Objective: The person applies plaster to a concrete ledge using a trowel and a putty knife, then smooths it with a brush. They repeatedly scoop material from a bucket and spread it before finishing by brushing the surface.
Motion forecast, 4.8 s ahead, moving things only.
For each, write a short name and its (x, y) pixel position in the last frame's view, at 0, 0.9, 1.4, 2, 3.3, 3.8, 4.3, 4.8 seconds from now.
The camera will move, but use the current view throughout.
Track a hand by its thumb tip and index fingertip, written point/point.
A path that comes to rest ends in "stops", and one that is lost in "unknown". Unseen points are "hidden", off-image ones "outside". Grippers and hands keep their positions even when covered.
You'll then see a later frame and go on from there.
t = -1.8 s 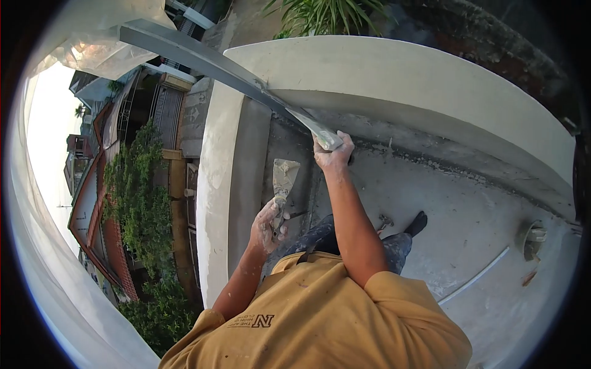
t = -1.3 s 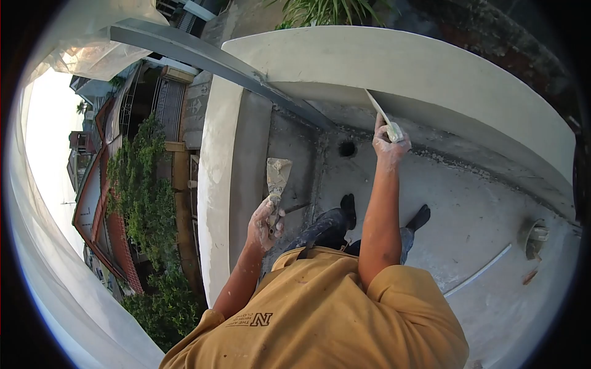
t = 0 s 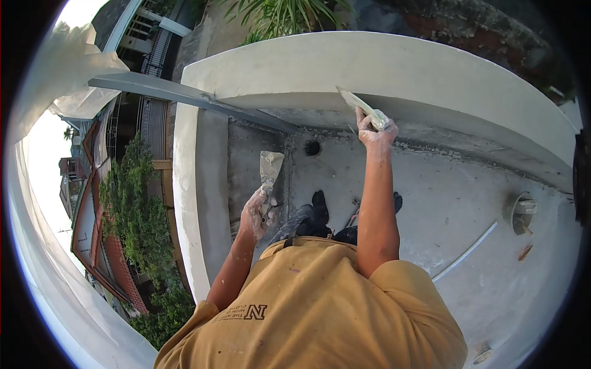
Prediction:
green plastering trowel: (364, 107) (510, 159) (529, 155) (466, 132) (398, 107) (524, 188) (560, 163) (565, 170)
metal putty knife: (269, 173) (350, 158) (349, 161) (283, 161) (273, 151) (319, 146) (429, 157) (474, 158)
left hand: (263, 194)/(270, 186) (340, 177)/(346, 176) (340, 178)/(346, 177) (269, 178)/(277, 175) (259, 165)/(267, 165) (304, 161)/(309, 165) (420, 174)/(421, 176) (467, 174)/(465, 173)
right hand: (385, 114)/(372, 108) (524, 165)/(518, 159) (523, 153)/(525, 153) (435, 127)/(456, 133) (371, 107)/(397, 113) (508, 180)/(511, 184) (551, 156)/(553, 160) (558, 164)/(558, 167)

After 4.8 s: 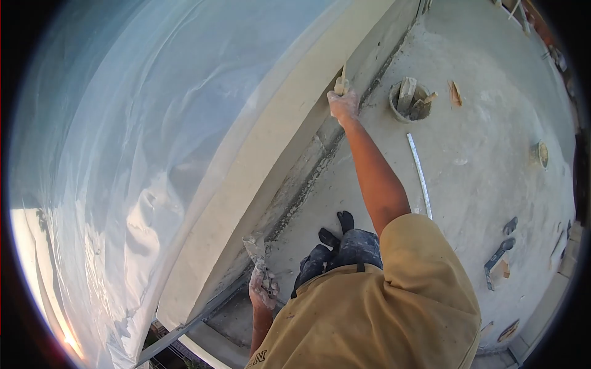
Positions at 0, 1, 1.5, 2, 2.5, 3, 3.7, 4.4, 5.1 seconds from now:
green plastering trowel: (343, 79) (368, 79) (377, 43) outside (353, 96) (414, 135) (381, 63) (317, 158) (242, 247)
metal putty knife: (257, 253) (351, 123) (361, 109) (383, 87) (383, 188) (371, 248) (404, 228) (379, 278) (336, 325)
left hand: (259, 271)/(264, 265) (358, 142)/(359, 142) (371, 121)/(371, 122) (399, 102)/(399, 105) (398, 208)/(395, 202) (391, 258)/(386, 248) (423, 227)/(414, 222) (400, 277)/(395, 270) (354, 325)/(350, 318)
right hand: (330, 97)/(336, 92) (365, 83)/(368, 78) (374, 48)/(377, 48) outside/(403, 1) (345, 111)/(349, 108) (436, 133)/(418, 127) (393, 54)/(381, 61) (328, 139)/(314, 157) (252, 233)/(240, 247)

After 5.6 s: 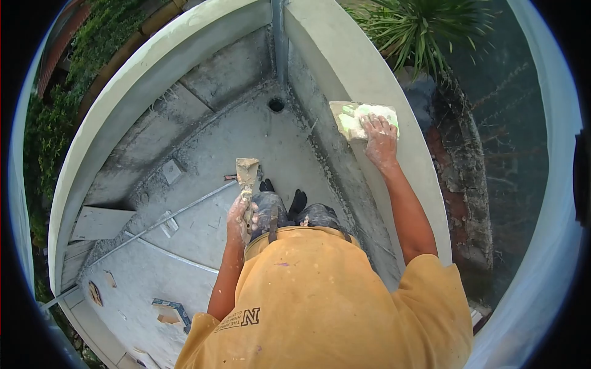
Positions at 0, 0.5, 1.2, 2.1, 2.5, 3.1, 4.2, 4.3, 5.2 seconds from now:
green plastering trowel: (362, 119) (320, 41) (314, 106) (424, 294) (418, 280) (408, 232) (306, 10) (311, 16) (435, 294)
metal putty knife: (247, 179) (221, 134) (257, 117) (299, 178) (308, 202) (298, 210) (213, 145) (217, 142) (354, 243)
left hand: (244, 200)/(249, 194) (215, 148)/(222, 145) (242, 132)/(250, 136) (277, 191)/(286, 192) (290, 219)/(297, 218) (284, 231)/(291, 227) (207, 160)/(214, 161) (210, 157)/(217, 159) (338, 253)/(341, 252)
right hand: (372, 134)/(364, 117) (326, 48)/(320, 38) (326, 111)/(325, 106) (407, 304)/(422, 297) (415, 295)/(420, 281) (416, 246)/(409, 234) (326, 15)/(313, 9) (332, 21)/(318, 14) (428, 307)/(437, 297)

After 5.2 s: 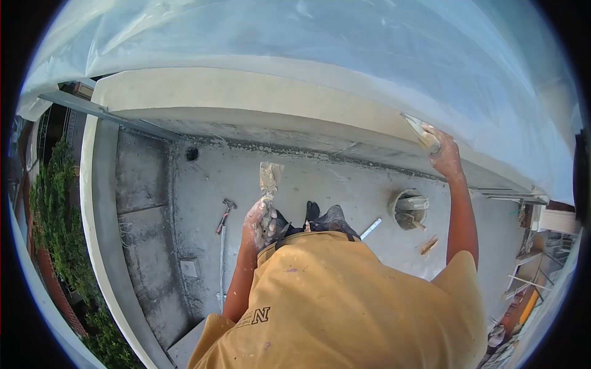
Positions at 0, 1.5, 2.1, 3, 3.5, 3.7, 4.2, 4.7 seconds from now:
green plastering trowel: (420, 132) (413, 209) (418, 162) (333, 116) (213, 99) (174, 103) (131, 146) (402, 252)
metal putty knife: (269, 183) (306, 185) (293, 188) (247, 196) (199, 199) (189, 205) (192, 217) (270, 216)
left hand: (261, 204)/(270, 200) (302, 210)/(310, 204) (295, 209)/(300, 204) (237, 219)/(244, 214) (177, 218)/(185, 212) (168, 224)/(177, 218) (176, 231)/(183, 227) (264, 245)/(269, 245)
right hand: (430, 149)/(426, 131) (428, 227)/(431, 210) (423, 180)/(431, 169) (348, 135)/(357, 122) (224, 117)/(233, 100) (185, 117)/(190, 101) (147, 151)/(145, 140) (404, 269)/(414, 262)

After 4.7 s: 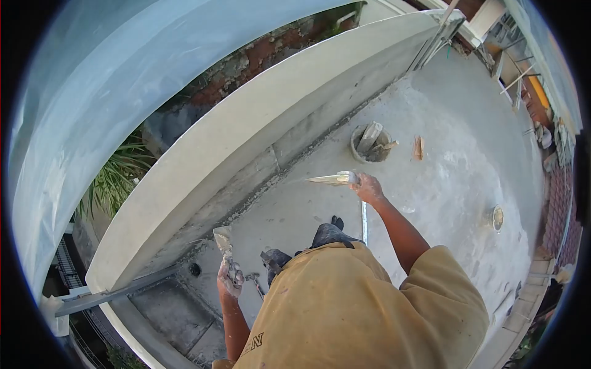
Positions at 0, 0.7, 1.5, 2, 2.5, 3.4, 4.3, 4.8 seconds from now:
green plastering trowel: (334, 178) (440, 76) (411, 103) (409, 124) (409, 125) (409, 125) hidden hidden
metal putty knife: (224, 244) (371, 100) (399, 109) (389, 138) (423, 90) hidden hidden hidden
left hand: (225, 262)/(230, 260) (380, 80)/(382, 85) (407, 106)/(405, 110) (399, 145)/(396, 146) (447, 106)/(442, 116) unknown
right hand: (350, 186)/(354, 173) (451, 85)/(447, 80) (413, 110)/(410, 102) (411, 129)/(413, 127) (484, 136)/(476, 140) (509, 187)/(507, 193) (545, 196)/(543, 197) (522, 201)/(522, 201)

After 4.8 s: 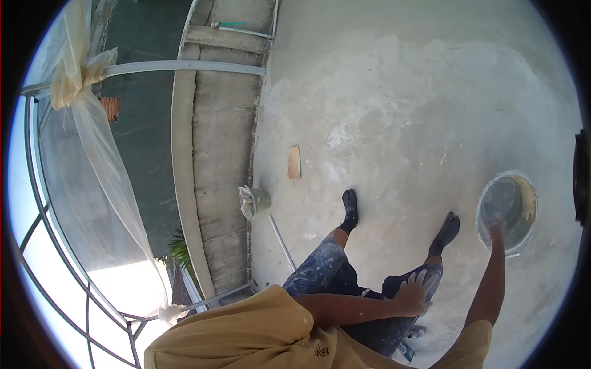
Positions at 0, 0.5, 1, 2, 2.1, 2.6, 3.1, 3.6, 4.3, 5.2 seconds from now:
wide black-bristled brush: hidden hidden (509, 222) (505, 226) (508, 218) (509, 214) (507, 220) (514, 218) (389, 206) (163, 146)
left hand: (429, 303)/(433, 273) (450, 292)/(452, 265) (446, 291)/(445, 268) (335, 287)/(330, 285) (337, 286)/(331, 284) (338, 286)/(333, 284) (340, 280)/(334, 279) (341, 289)/(335, 287) (284, 262)/(286, 257) (236, 230)/(242, 227)
right hand: (490, 219)/(496, 213) (491, 204)/(499, 199) (511, 226)/(523, 222) (511, 209)/(518, 206) (514, 205)/(521, 202) (510, 209)/(509, 213) (512, 207)/(512, 210) (519, 208)/(526, 204) (398, 219)/(396, 216) (160, 144)/(161, 142)

